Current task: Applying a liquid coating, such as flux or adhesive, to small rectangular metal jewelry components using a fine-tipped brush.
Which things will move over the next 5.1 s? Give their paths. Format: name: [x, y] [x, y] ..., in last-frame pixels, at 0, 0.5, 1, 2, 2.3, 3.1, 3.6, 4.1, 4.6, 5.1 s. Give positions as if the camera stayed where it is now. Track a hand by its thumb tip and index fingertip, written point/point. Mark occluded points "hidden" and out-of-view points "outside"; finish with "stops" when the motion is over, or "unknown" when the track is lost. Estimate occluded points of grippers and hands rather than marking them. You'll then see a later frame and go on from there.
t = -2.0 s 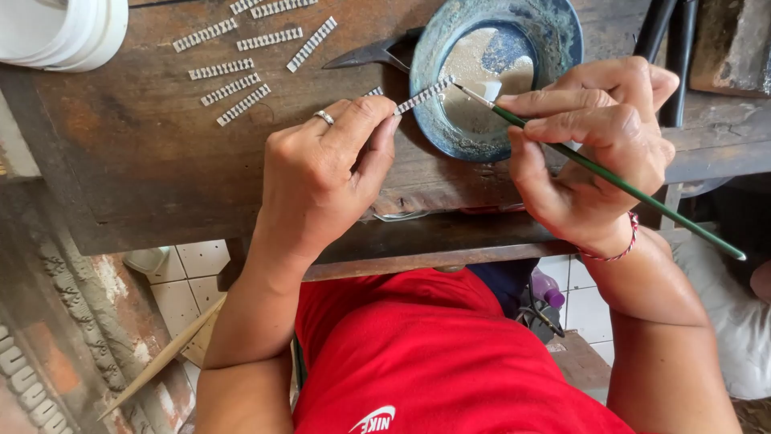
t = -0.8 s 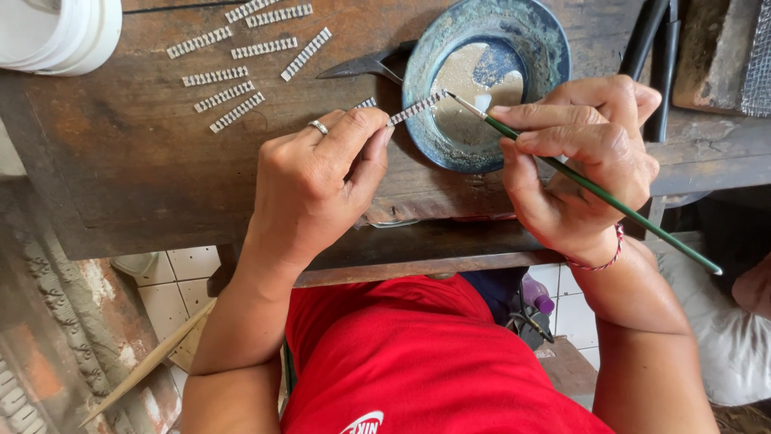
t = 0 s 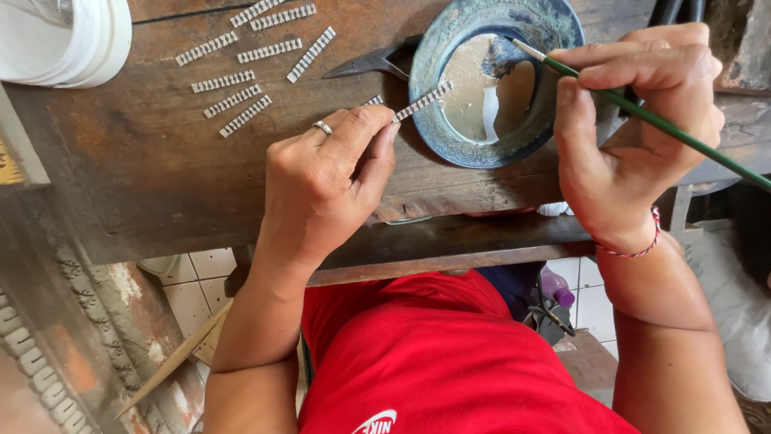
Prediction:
green fine-tipped brush: [651, 118] [635, 112] [636, 113] [610, 186] [601, 178] [596, 175] [598, 177] [599, 179] [601, 179] [665, 102]
right hand: [578, 72]/[588, 85] [569, 68]/[583, 83] [570, 69]/[583, 84] [530, 131]/[533, 144] [526, 125]/[525, 139] [519, 121]/[522, 135] [519, 121]/[521, 135] [520, 123]/[521, 137] [523, 125]/[523, 135] [592, 68]/[656, 71]

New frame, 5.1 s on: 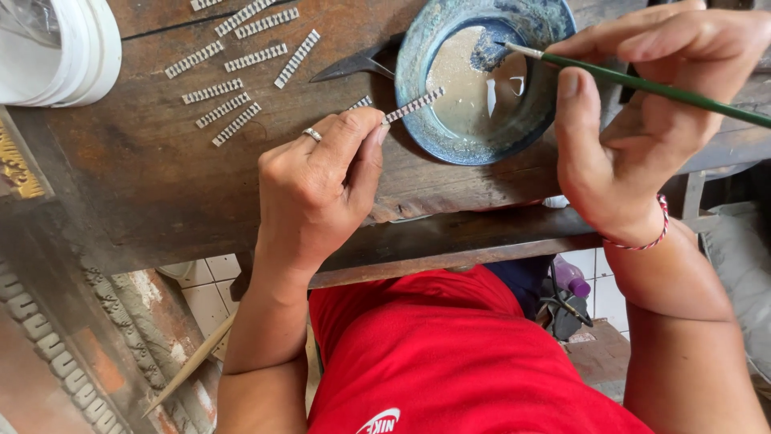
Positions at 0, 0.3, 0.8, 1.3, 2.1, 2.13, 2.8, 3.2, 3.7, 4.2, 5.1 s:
green fine-tipped brush: [657, 88] [638, 96] [643, 94] [617, 143] [606, 147] [606, 147] [605, 149] [602, 151] [604, 146] [602, 149] [665, 91]
left hand: [374, 126]/[377, 117] [374, 125]/[374, 116] [372, 122]/[373, 116] [372, 122]/[375, 116] [372, 122]/[375, 116] [372, 122]/[375, 116] [372, 122]/[375, 116] [371, 122]/[374, 116] [372, 122]/[375, 116] [374, 123]/[374, 117] [376, 134]/[379, 134]
right hand: [579, 56]/[645, 56] [555, 62]/[578, 76] [561, 63]/[591, 73] [532, 110]/[541, 124] [522, 110]/[531, 124] [522, 110]/[531, 124] [525, 110]/[532, 127] [521, 115]/[530, 129] [522, 111]/[534, 122] [521, 113]/[532, 127] [587, 65]/[604, 55]

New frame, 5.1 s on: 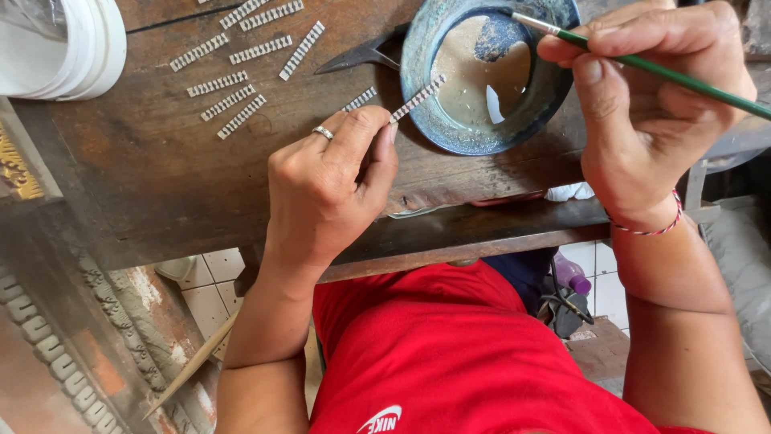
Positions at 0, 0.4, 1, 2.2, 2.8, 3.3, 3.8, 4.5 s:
green fine-tipped brush: [669, 74] [656, 72] [634, 62] [587, 172] [594, 138] [591, 140] [593, 140] [598, 141]
left hand: [381, 123]/[384, 123] [390, 134]/[390, 134] [396, 131]/[396, 131] [389, 131]/[389, 131] stops
right hand: [591, 49]/[608, 39] [572, 42]/[586, 49] [554, 36]/[572, 44] [505, 119]/[510, 130] [505, 100]/[513, 114] [505, 101]/[509, 114] [504, 99]/[514, 113] [512, 99]/[520, 116]

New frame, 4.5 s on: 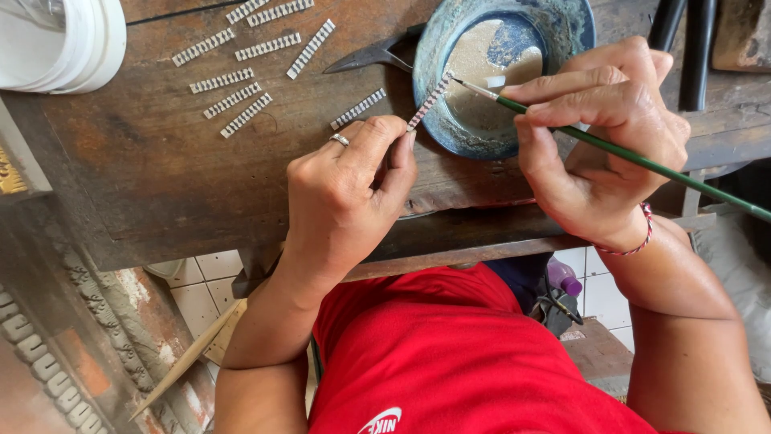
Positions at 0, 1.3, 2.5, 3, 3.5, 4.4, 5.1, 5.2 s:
green fine-tipped brush: [617, 149] [654, 77] [605, 160] [603, 159] [605, 160] [610, 162] [618, 162] [618, 162]
right hand: [530, 104]/[537, 122] [572, 56]/[595, 70] [518, 113]/[531, 124] [513, 112]/[523, 123] [515, 112]/[525, 123] [517, 111]/[528, 125] [527, 107]/[538, 126] [528, 107]/[537, 122]

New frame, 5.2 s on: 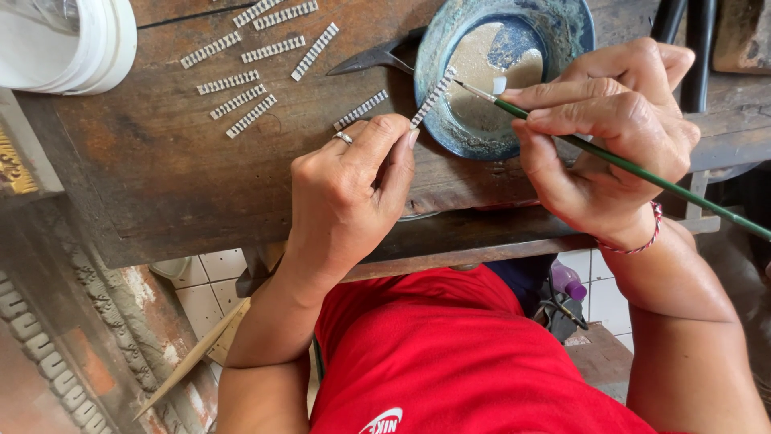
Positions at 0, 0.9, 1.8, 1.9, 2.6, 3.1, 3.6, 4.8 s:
green fine-tipped brush: [617, 160] [610, 163] [623, 159] [646, 126] [722, 50] [720, 43] [699, 34] [691, 52]
right hand: [527, 107]/[536, 121] [521, 112]/[532, 123] [531, 114]/[554, 129] [566, 96]/[649, 98] [633, 42]/[720, 21] [630, 36]/[654, 36] [633, 33]/outside [618, 51]/[678, 50]

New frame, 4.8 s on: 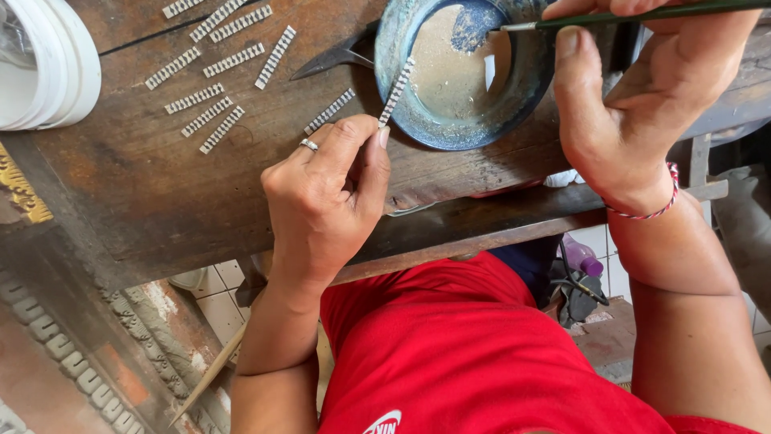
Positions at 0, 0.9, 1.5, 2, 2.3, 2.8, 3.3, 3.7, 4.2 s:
green fine-tipped brush: [657, 12] [643, 14] [599, 154] [581, 174] [576, 172] [583, 167] [589, 154] stops
left hand: [375, 130]/[378, 132] [381, 135]/[384, 134] [372, 136]/[376, 148] stops
right hand: [581, 19]/[642, 12] [584, 24]/[653, 9] [502, 126]/[532, 135] [488, 123]/[501, 144] [480, 122]/[491, 139] [485, 117]/[495, 138] [484, 118]/[499, 131] stops

